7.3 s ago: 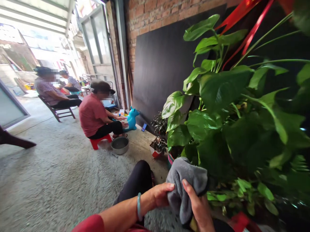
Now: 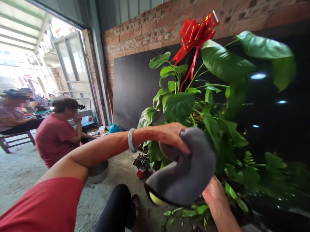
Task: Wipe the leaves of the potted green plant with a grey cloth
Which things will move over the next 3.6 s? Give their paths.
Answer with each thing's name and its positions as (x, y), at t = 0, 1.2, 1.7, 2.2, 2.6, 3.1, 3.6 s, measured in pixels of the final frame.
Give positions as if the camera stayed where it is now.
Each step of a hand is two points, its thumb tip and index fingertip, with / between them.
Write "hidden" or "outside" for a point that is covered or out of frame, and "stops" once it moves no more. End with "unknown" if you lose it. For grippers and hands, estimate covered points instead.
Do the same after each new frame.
grey cleaning cloth: (186, 169) (164, 151) (165, 148) (157, 180) (156, 198) (158, 210) (147, 207)
left hand: (189, 152)/(190, 145) (156, 149)/(158, 140) (157, 151)/(156, 141) (147, 171)/(148, 169) (147, 195)/(149, 189) (151, 215)/(155, 199) (138, 203)/(144, 199)
right hand: (201, 169)/(204, 170) (204, 172)/(209, 172) (203, 172)/(208, 172) (202, 185)/(201, 182) (169, 200)/(172, 196) unknown

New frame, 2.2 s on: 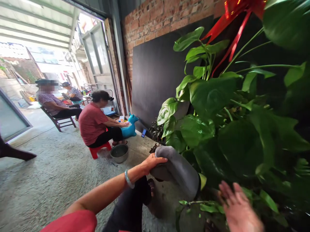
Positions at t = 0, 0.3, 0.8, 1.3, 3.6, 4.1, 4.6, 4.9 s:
grey cleaning cloth: (178, 171) (177, 187) (180, 198) (168, 193) (176, 201) (200, 194) (175, 161) (186, 149)
left hand: (169, 161)/(168, 159) (169, 183)/(170, 178) (173, 201)/(175, 187) (160, 188)/(165, 185) (165, 201)/(171, 188) (194, 194)/(196, 178) (173, 165)/(171, 156) (182, 156)/(181, 147)
right hand: (234, 186)/(231, 183) (191, 193)/(194, 189) unknown

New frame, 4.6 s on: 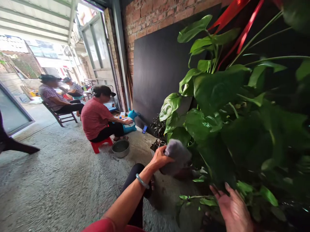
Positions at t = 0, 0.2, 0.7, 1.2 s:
grey cleaning cloth: (176, 157) (188, 145) (186, 146) (183, 151)
left hand: (174, 160)/(172, 152) (183, 152)/(182, 143) (182, 151)/(181, 141) (181, 153)/(182, 145)

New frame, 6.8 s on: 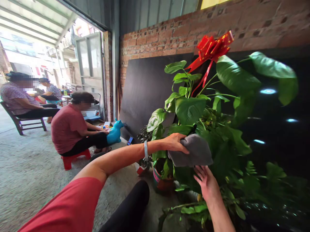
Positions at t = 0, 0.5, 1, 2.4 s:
grey cleaning cloth: (193, 151) (186, 162) (201, 127) (184, 168)
left hand: (188, 154)/(187, 146) (177, 162)/(178, 152) (193, 135)/(190, 127) (176, 170)/(175, 160)
right hand: (205, 166)/(200, 166) (195, 160)/(198, 166) (197, 165)/(203, 174) (219, 174)/(227, 176)

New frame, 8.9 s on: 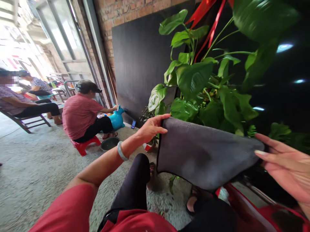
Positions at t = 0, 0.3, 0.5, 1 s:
grey cleaning cloth: (206, 155) (194, 161) (193, 160) (191, 160)
left hand: (165, 133)/(170, 120) (161, 135)/(168, 128) (160, 133)/(163, 131) unknown
right hand: (247, 152)/(247, 138) (229, 159)/(220, 150) (229, 158)/(225, 155) (216, 148)/(218, 154)

